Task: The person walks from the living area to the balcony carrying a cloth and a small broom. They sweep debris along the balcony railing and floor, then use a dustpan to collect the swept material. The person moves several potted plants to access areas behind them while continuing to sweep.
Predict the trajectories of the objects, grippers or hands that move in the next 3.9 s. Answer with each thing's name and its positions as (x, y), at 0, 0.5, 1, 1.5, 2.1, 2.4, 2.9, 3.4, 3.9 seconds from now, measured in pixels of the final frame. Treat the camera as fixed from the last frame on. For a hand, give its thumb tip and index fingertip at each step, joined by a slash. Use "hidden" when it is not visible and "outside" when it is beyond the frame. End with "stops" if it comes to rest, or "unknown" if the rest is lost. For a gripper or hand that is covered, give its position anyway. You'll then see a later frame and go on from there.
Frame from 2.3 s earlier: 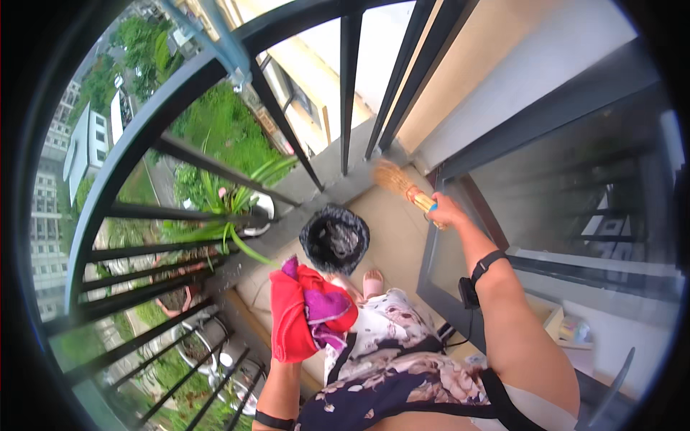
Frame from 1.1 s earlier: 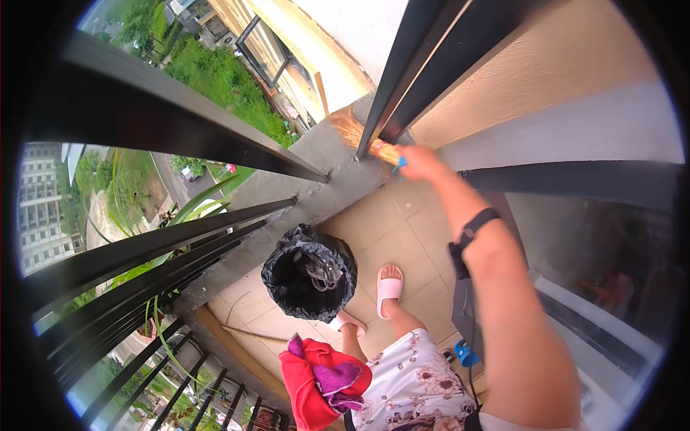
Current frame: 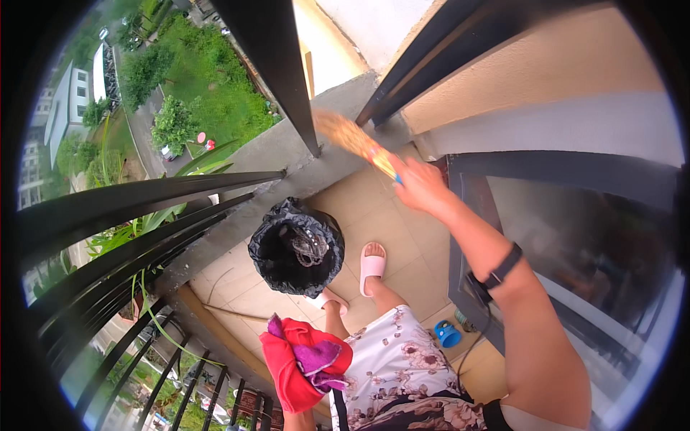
small straw hand broom: (364, 148) (390, 168) (422, 175) (401, 184) (412, 165) (432, 169) (377, 198) (316, 208) (287, 160)
red and purple cloth bundle: (303, 361) (307, 377) (313, 387) (318, 391) (325, 396) (320, 400) (310, 406) (298, 414) (280, 416)
left hand: (272, 336)/(298, 336) (273, 354)/(298, 350) (276, 361)/(303, 363) (282, 364)/(306, 366) (289, 373)/(313, 370) (281, 375)/(307, 374) (275, 384)/(299, 384) (261, 392)/(285, 392) (250, 389)/(270, 387)
right hand: (402, 185)/(392, 159) (414, 215)/(411, 196) (426, 220)/(436, 199) (412, 228)/(414, 206) (422, 204)/(426, 181) (442, 219)/(445, 198) (395, 244)/(397, 220) (366, 245)/(358, 215) (304, 183)/(304, 164)

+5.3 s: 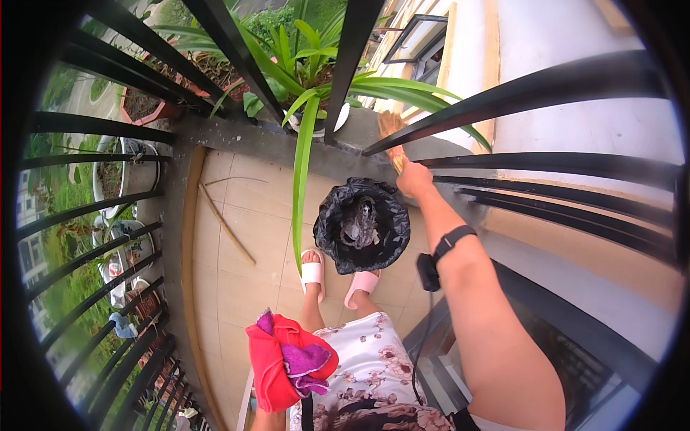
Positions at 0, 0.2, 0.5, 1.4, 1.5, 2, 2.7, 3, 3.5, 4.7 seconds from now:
small straw hand broom: (395, 149) (403, 172) (376, 184) (384, 167) (379, 160) (346, 184) (345, 181) (283, 194) (272, 201) (282, 190)
red and purple cloth bundle: (289, 360) (292, 359) (299, 356) (277, 358) (272, 351) (239, 349) (245, 344) (241, 347) (225, 347) (231, 347)
left hand: (261, 324)/(283, 327) (264, 325)/(286, 328) (268, 326)/(290, 327) (247, 332)/(270, 329) (237, 327)/(260, 324) (211, 323)/(230, 320) (215, 321)/(234, 315) (211, 325)/(229, 319) (201, 323)/(217, 317) (201, 323)/(219, 319)
right hand: (403, 177)/(406, 165) (436, 194)/(430, 181) (399, 202)/(396, 192) (396, 197)/(398, 176) (389, 186)/(391, 171) (365, 204)/(364, 190) (340, 218)/(349, 204) (296, 223)/(301, 206) (296, 216)/(298, 201) (291, 206)/(293, 197)

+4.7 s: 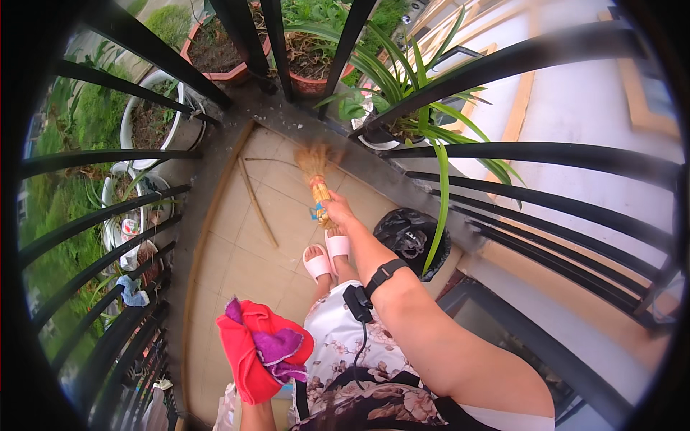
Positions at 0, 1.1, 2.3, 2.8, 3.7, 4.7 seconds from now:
small straw hand broom: (317, 181) (364, 132) (339, 163) (335, 199) (280, 178) (284, 152)
right hand: (325, 201)/(326, 192) (361, 147)/(376, 138) (351, 188)/(358, 183) (352, 211)/(355, 208) (291, 203)/(298, 185) (307, 172)/(305, 153)

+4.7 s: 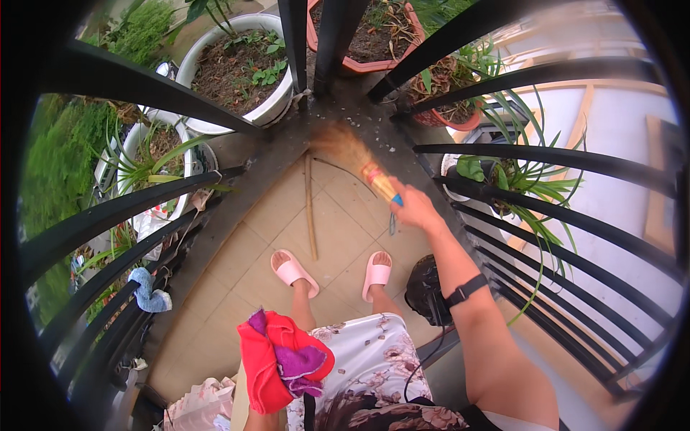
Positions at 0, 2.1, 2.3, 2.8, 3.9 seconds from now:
small straw hand broom: (364, 166) (335, 268) (329, 286) (355, 260) (323, 193)
metal scraper with dark blue handle: hidden (277, 416) (284, 430) (223, 375) (219, 261)
right hand: (388, 201)/(389, 176) (367, 284)/(358, 265) (361, 306)/(355, 284) (370, 290)/(375, 267) (356, 216)/(350, 199)

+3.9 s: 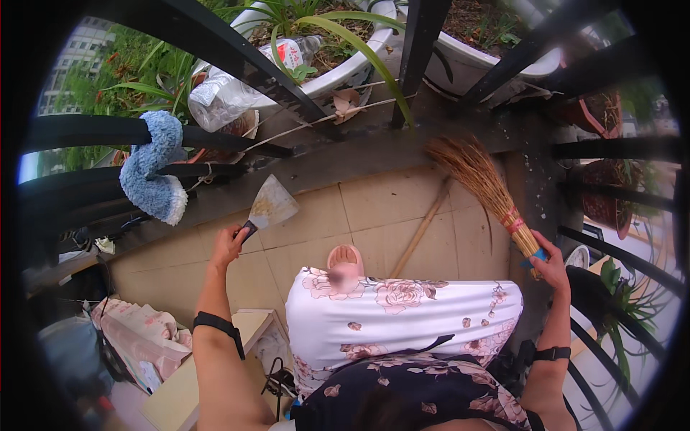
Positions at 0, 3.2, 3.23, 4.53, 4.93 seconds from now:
small straw hand broom: (496, 201) (551, 233) (552, 235) (527, 189) (561, 233)
metal scraper with dark blue handle: (266, 209) (447, 136) (447, 135) (438, 149) (451, 147)
left hand: (247, 228)/(245, 236) (419, 142)/(399, 145) (421, 140)/(400, 144) (413, 167)/(398, 151) (434, 155)/(418, 142)
right hand: (531, 259)/(530, 230) (547, 296)/(558, 273) (548, 298)/(559, 275) (526, 247)/(538, 223) (547, 296)/(563, 274)

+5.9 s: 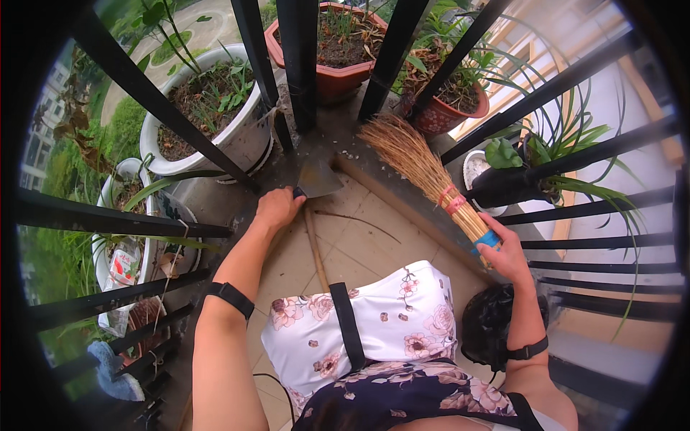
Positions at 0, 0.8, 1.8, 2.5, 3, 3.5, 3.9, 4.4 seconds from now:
small straw hand broom: (439, 189) (444, 188) (442, 200) (449, 198) (448, 201) (460, 187) (449, 170) (407, 157)
metal scraper with dark blue handle: (314, 181) (339, 182) (339, 168) (325, 151) (328, 153) (307, 154) (289, 172) (287, 180)
left hand: (306, 197)/(290, 198) (326, 205)/(313, 204) (326, 188)/(312, 187) (314, 173)/(299, 175) (316, 170)/(306, 180) (294, 185)/(278, 181) (272, 204)/(261, 194) (269, 212)/(257, 201)
right hand: (480, 248)/(482, 216) (481, 249)/(485, 219) (479, 254)/(479, 226) (486, 252)/(486, 224) (486, 254)/(485, 226) (514, 255)/(498, 214) (434, 182)/(461, 156) (403, 167)/(407, 143)

